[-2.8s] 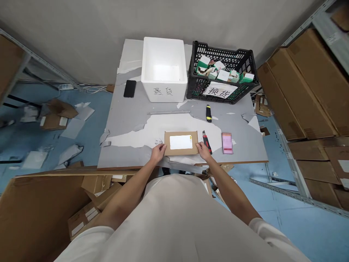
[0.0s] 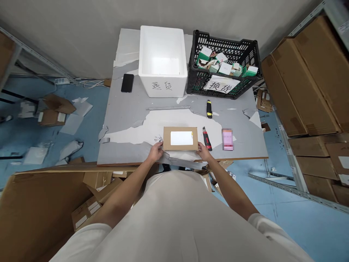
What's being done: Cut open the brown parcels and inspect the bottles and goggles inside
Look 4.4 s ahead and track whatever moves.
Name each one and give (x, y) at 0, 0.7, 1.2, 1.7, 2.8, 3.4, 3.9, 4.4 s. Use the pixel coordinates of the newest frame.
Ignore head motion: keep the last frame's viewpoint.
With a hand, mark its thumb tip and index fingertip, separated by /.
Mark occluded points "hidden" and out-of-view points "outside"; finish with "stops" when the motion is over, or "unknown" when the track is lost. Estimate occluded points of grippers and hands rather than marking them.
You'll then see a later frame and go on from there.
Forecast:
red and black utility knife: (207, 139) (207, 139) (207, 137) (189, 125) (173, 133) (181, 133) (206, 136) (218, 137)
left hand: (164, 151)/(165, 142) (163, 138)/(164, 136) (169, 148)/(167, 139) (173, 152)/(177, 143) (170, 151)/(176, 143) (170, 151)/(177, 143) (170, 148)/(177, 142) (177, 148)/(177, 138)
right hand: (195, 151)/(194, 143) (196, 136)/(195, 142) (203, 143)/(208, 138) (197, 132)/(193, 122) (185, 138)/(173, 135) (191, 137)/(180, 135) (216, 139)/(201, 137) (220, 145)/(215, 137)

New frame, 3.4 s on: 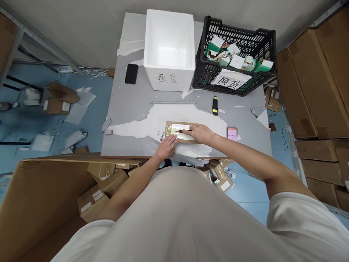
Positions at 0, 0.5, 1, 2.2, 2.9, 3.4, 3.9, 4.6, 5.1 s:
red and black utility knife: (188, 132) (212, 136) (219, 138) hidden (216, 146) (209, 124) (205, 115) (206, 143) (208, 121)
left hand: (173, 147)/(180, 139) (172, 145)/(180, 139) (180, 144)/(180, 135) (183, 144)/(181, 123) (177, 129)/(172, 116) (170, 131)/(168, 130) (177, 143)/(173, 141) (176, 117)/(175, 117) (168, 134)/(162, 126)
right hand: (195, 134)/(184, 132) (221, 138)/(205, 135) (224, 144)/(220, 135) unknown

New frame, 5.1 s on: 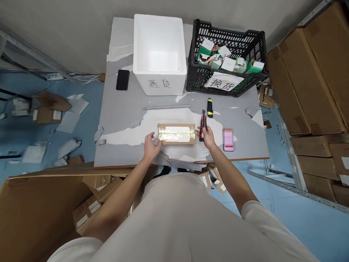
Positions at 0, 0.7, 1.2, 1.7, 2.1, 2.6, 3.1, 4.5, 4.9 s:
red and black utility knife: (203, 126) (206, 140) (206, 135) (209, 148) (218, 146) (206, 137) (202, 137) stops
left hand: (163, 140)/(156, 133) (176, 147)/(172, 124) (177, 145)/(173, 125) (177, 144)/(173, 125) (176, 146)/(173, 125) (174, 145)/(175, 136) (172, 151)/(174, 139) (172, 150)/(173, 139) (187, 153)/(190, 140)
right hand: (204, 127)/(201, 125) (204, 145)/(204, 136) (207, 143)/(204, 134) (209, 154)/(206, 146) (217, 150)/(217, 142) (205, 145)/(207, 137) (173, 135)/(170, 125) (170, 137)/(164, 125) (190, 135)/(190, 123)

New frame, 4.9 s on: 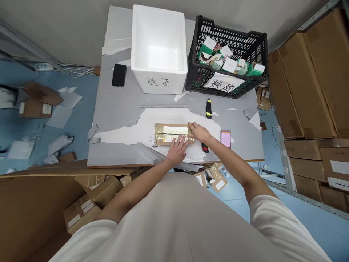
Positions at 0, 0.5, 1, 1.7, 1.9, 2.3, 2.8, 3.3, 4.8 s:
left hand: (185, 154)/(188, 141) (184, 155)/(188, 141) (160, 148)/(158, 127) (150, 144)/(158, 130) (164, 141)/(168, 136) (170, 144)/(172, 130) (161, 147)/(154, 128) (170, 146)/(171, 139) (165, 141)/(170, 142)
right hand: (188, 136)/(189, 124) (188, 120)/(190, 122) (158, 142)/(160, 134) (170, 158)/(164, 150) (181, 140)/(176, 137) (180, 146)/(177, 131) (191, 143)/(195, 132) (186, 139)/(180, 135) unknown

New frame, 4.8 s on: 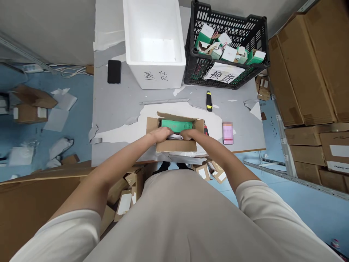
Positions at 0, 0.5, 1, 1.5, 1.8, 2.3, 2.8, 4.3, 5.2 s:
brown cardboard parcel: (176, 134) (176, 134) (176, 134) (176, 134) (176, 134) (178, 132) (177, 131) (179, 116) (179, 116)
white paper with blue print: (175, 136) (177, 131) (130, 119) (123, 143) stops
green and white product box: (177, 126) (177, 126) (177, 126) (177, 126) (177, 126) (180, 128) (171, 128) (184, 145) (180, 147)
left hand: (168, 136)/(173, 136) (171, 134)/(171, 132) (121, 126)/(121, 124) (120, 144)/(107, 138) (132, 142)/(124, 132) (174, 150)/(170, 140) (166, 142)/(167, 142) (184, 153)/(180, 138) (182, 154)/(179, 140)

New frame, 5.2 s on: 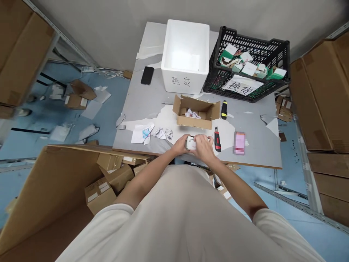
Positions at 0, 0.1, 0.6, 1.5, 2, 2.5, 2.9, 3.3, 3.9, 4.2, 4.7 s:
green and white product box: (191, 143) (192, 143) (193, 145) (192, 147) (193, 147) (191, 150) (191, 152) (192, 152) stops
light blue bottle with silver lid: hidden hidden hidden (194, 144) (192, 144) (190, 145) (199, 140) (206, 124) (199, 116) (202, 114) (202, 115)
left hand: (191, 152)/(191, 138) (191, 151)/(191, 137) (189, 149)/(189, 134) (184, 144)/(190, 134) (189, 150)/(194, 136) (191, 150)/(192, 139) (192, 152)/(191, 137) (184, 161)/(185, 132) (190, 136)/(186, 127) (190, 133)/(192, 129) (198, 142)/(186, 129)
right hand: (191, 150)/(193, 143) (190, 155)/(191, 149) (194, 149)/(195, 141) (203, 146)/(203, 140) (193, 147)/(190, 146) (194, 148)/(189, 144) (203, 143)/(198, 137) (219, 115)/(222, 105) (218, 88)/(216, 94) (219, 92)/(218, 92) (216, 94)/(216, 95)

